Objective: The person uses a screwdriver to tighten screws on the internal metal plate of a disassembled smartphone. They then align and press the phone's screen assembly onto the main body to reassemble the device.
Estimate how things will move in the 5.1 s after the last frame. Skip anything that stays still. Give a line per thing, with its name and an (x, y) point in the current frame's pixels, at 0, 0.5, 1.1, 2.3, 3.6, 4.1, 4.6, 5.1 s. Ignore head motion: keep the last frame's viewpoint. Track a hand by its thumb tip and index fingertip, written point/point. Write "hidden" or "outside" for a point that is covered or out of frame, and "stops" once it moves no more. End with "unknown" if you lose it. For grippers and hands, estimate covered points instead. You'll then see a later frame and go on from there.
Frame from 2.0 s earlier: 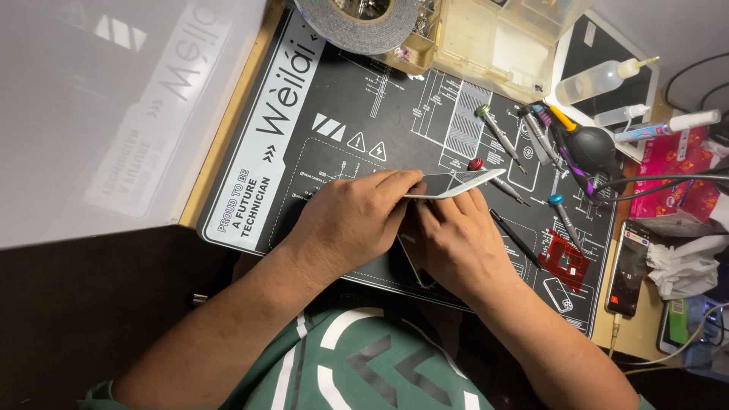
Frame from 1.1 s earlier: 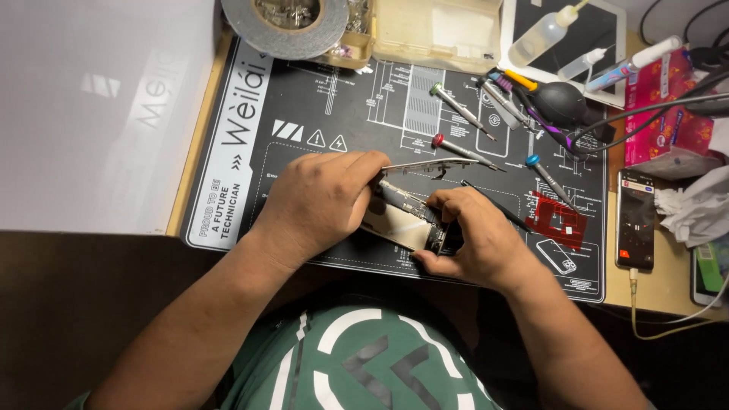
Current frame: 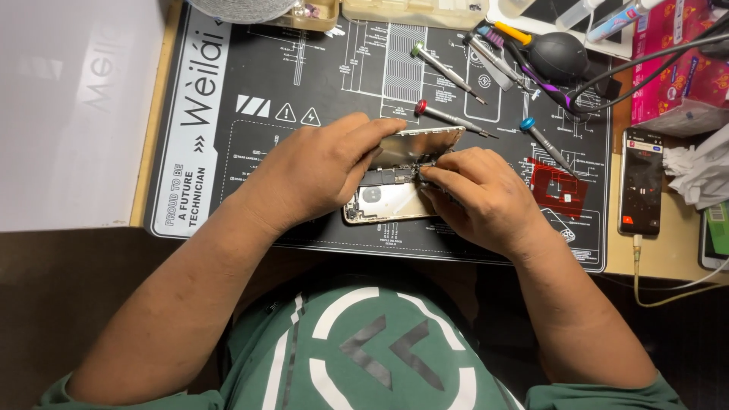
white smartphone screen assembly: (410, 147) (408, 148) (407, 148) (408, 148) (411, 153) (412, 162) (400, 190) (395, 192)
left hand: (373, 151)/(404, 126) (373, 149)/(404, 125) (371, 150)/(401, 130) (370, 151)/(397, 127) (370, 158)/(400, 132) (368, 179)/(397, 153) (369, 222)/(391, 193) (361, 229)/(385, 169)
right hand: (431, 184)/(423, 173) (430, 183)/(422, 179) (431, 183)/(420, 182) (428, 187)/(418, 176) (413, 188)/(424, 206) (433, 205)/(428, 189) (431, 228)/(438, 195) (417, 225)/(393, 174)

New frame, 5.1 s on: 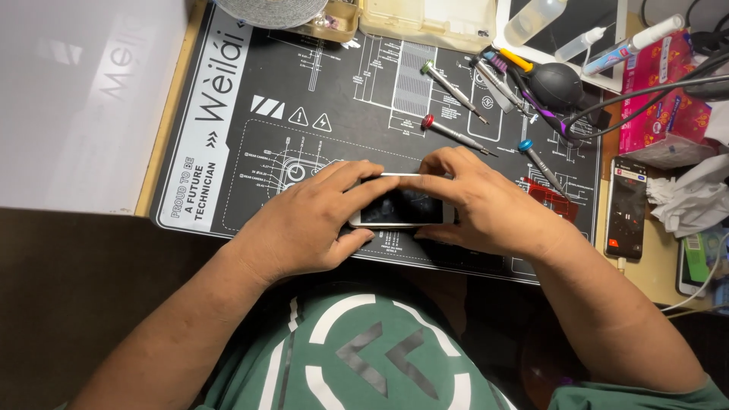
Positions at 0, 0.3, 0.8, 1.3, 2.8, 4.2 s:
left hand: (366, 235)/(394, 179) (350, 234)/(365, 169) (351, 231)/(361, 163) (352, 233)/(357, 171) (364, 239)/(355, 183) (375, 203)/(388, 179)
right hand: (420, 235)/(400, 185) (423, 236)/(395, 193) (420, 236)/(393, 194) (419, 234)/(389, 193) (408, 239)/(393, 200) (418, 232)/(410, 202)

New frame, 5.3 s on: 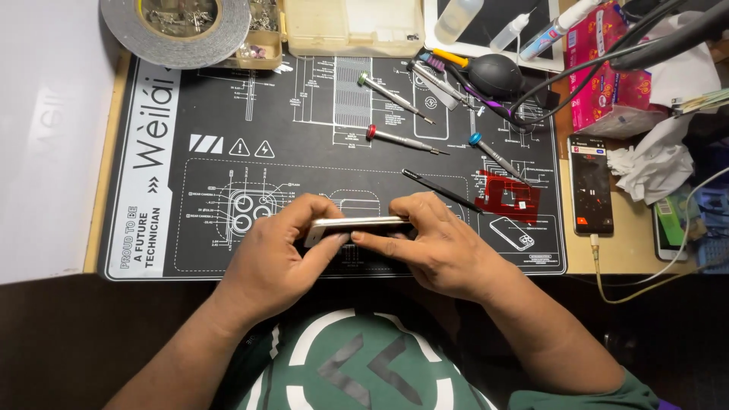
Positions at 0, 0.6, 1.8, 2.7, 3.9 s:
white smartphone screen assembly: (360, 228) (369, 213) (369, 205) (372, 218) (369, 223)
gold smartphone body: (360, 222) (370, 210) (369, 199) (372, 215) (369, 218)
left hand: (334, 241)/(344, 217) (326, 217)/(353, 205) (380, 227)/(362, 206) (365, 217)/(379, 210) (329, 211)/(336, 202)
right hand: (396, 238)/(359, 234) (420, 215)/(405, 206) (414, 210)/(403, 193) (401, 218)/(389, 210) (418, 202)/(413, 189)

